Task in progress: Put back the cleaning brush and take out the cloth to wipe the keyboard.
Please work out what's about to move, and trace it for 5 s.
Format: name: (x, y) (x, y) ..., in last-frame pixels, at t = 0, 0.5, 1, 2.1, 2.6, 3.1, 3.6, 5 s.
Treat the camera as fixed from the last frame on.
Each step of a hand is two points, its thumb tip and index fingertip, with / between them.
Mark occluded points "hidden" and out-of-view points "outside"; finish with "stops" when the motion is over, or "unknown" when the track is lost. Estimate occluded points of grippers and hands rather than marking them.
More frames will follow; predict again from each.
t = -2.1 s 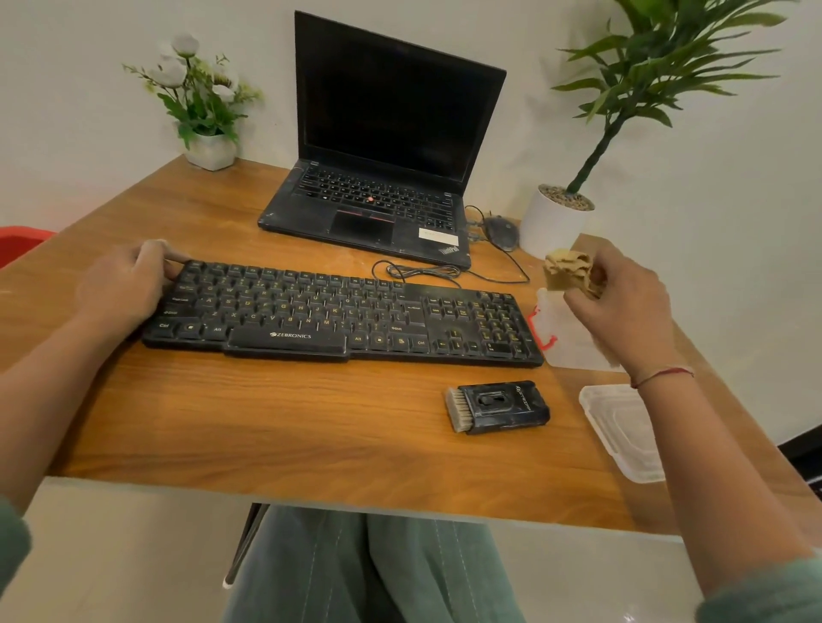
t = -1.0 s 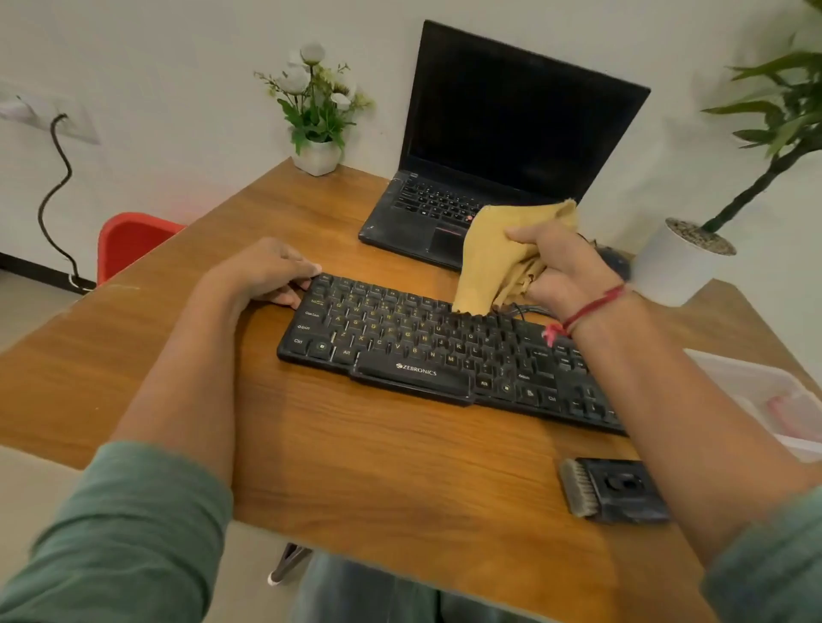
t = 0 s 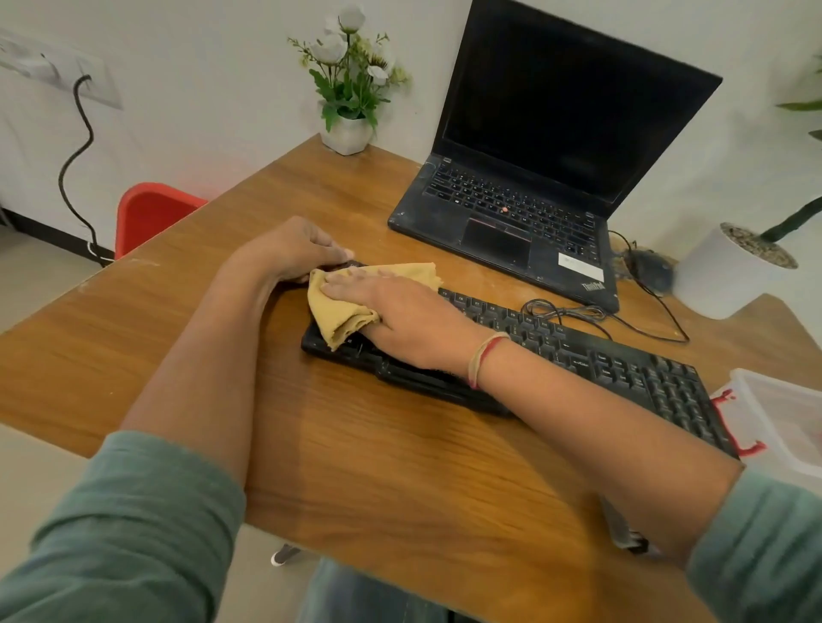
yellow cleaning cloth: (360, 295) (364, 282) (368, 300) (368, 288) (367, 295) (374, 301) (385, 299) (385, 364)
right hand: (358, 312)/(322, 277) (369, 290)/(346, 255) (374, 319)/(340, 280) (377, 305)/(351, 264) (352, 308)/(340, 267) (380, 315)/(356, 271) (395, 310)/(380, 261) (380, 396)/(329, 331)

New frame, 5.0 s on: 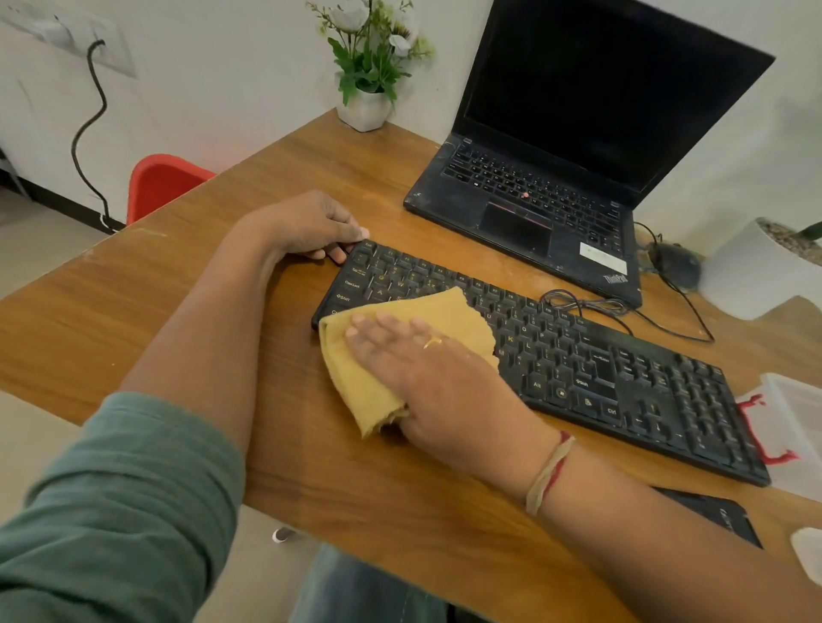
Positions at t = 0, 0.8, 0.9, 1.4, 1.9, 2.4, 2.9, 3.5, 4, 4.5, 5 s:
yellow cleaning cloth: (397, 349) (385, 318) (394, 298) (371, 320) (407, 284) (413, 292) (382, 269) (429, 290) (436, 307) (421, 316) (435, 306)
right hand: (390, 382)/(339, 312) (384, 344)/(341, 288) (397, 320)/(360, 268) (364, 340)/(320, 293) (416, 300)/(378, 254) (421, 311)/(384, 267) (386, 285)/(358, 237) (432, 308)/(402, 263) (435, 332)/(404, 274) (419, 339)/(393, 282) (425, 331)/(404, 276)

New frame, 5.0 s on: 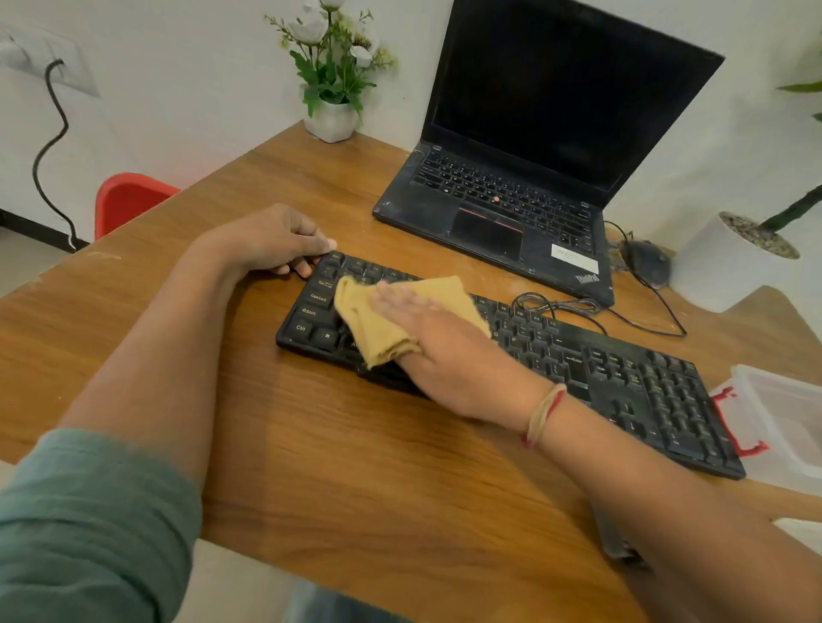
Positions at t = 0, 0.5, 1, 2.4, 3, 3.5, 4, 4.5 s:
yellow cleaning cloth: (402, 316) (423, 307) (387, 309) (453, 354) (473, 367) (436, 391) (455, 335) (457, 319)
right hand: (393, 342)/(370, 287) (411, 334)/(396, 274) (383, 330)/(365, 274) (456, 390)/(409, 323) (463, 410)/(431, 325) (436, 429)/(391, 348) (448, 362)/(421, 298) (452, 343)/(429, 284)

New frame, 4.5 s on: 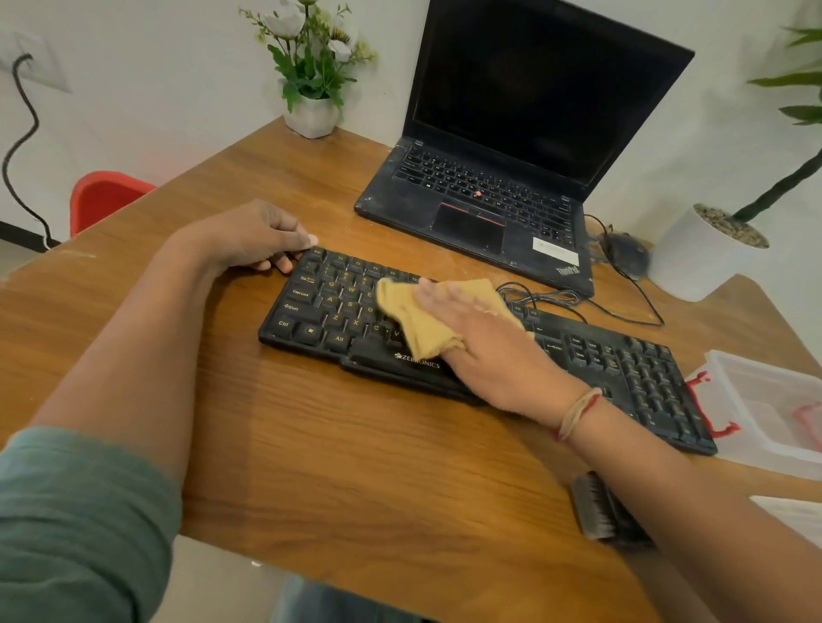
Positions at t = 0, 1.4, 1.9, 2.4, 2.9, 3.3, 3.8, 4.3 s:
yellow cleaning cloth: (439, 312) (411, 283) (445, 314) (568, 302) (498, 372) (493, 348) (483, 350) (461, 349)
right hand: (434, 336)/(410, 278) (418, 293)/(405, 252) (441, 334)/(414, 285) (577, 262)/(568, 262) (524, 404)/(463, 337) (504, 375)/(455, 319) (495, 375)/(445, 325) (463, 375)/(422, 327)

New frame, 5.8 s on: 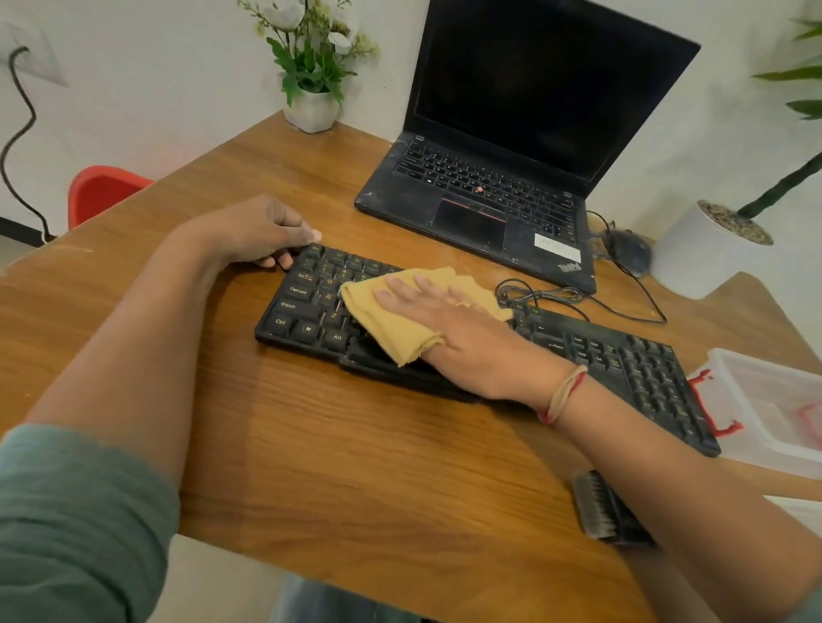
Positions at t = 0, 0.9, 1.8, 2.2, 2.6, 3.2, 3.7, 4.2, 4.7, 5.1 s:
yellow cleaning cloth: (414, 310) (461, 316) (501, 338) (509, 358) (541, 352) (544, 364) (653, 312) (505, 357) (494, 360) (492, 356)
right hand: (423, 335)/(378, 283) (457, 340)/(434, 284) (493, 361)/(464, 313) (504, 389)/(468, 341) (532, 370)/(500, 329) (542, 387)/(505, 339) (676, 277)/(655, 261) (520, 378)/(475, 323) (501, 386)/(465, 329) (501, 375)/(466, 321)

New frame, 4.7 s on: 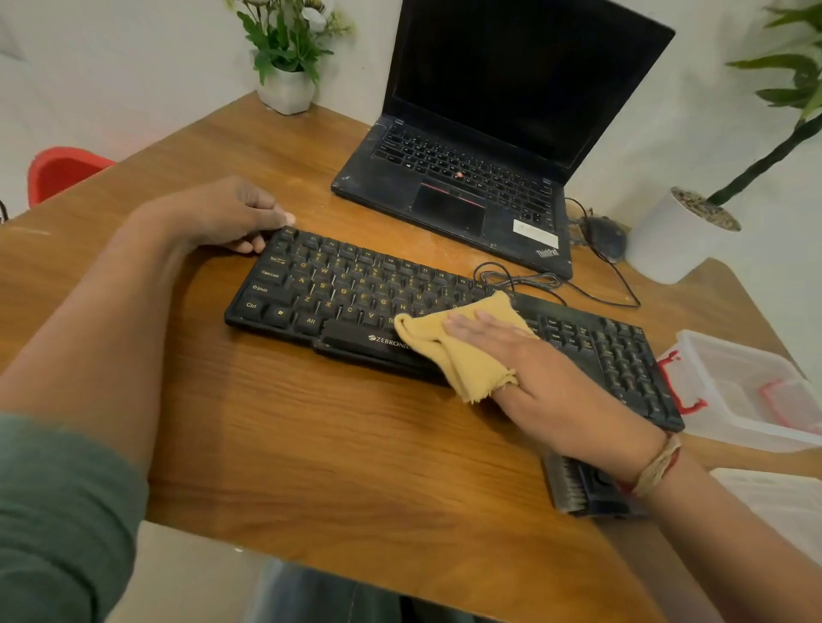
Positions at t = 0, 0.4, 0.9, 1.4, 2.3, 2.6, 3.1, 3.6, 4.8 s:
yellow cleaning cloth: (469, 343) (468, 339) (469, 342) (625, 259) (488, 321) (473, 308) (466, 296) (454, 293) (550, 228)
right hand: (476, 367)/(441, 313) (475, 357)/(443, 304) (472, 356)/(446, 305) (639, 237)/(622, 236) (481, 343)/(456, 286) (461, 331)/(445, 276) (468, 312)/(453, 264) (458, 309)/(443, 264) (558, 228)/(536, 227)

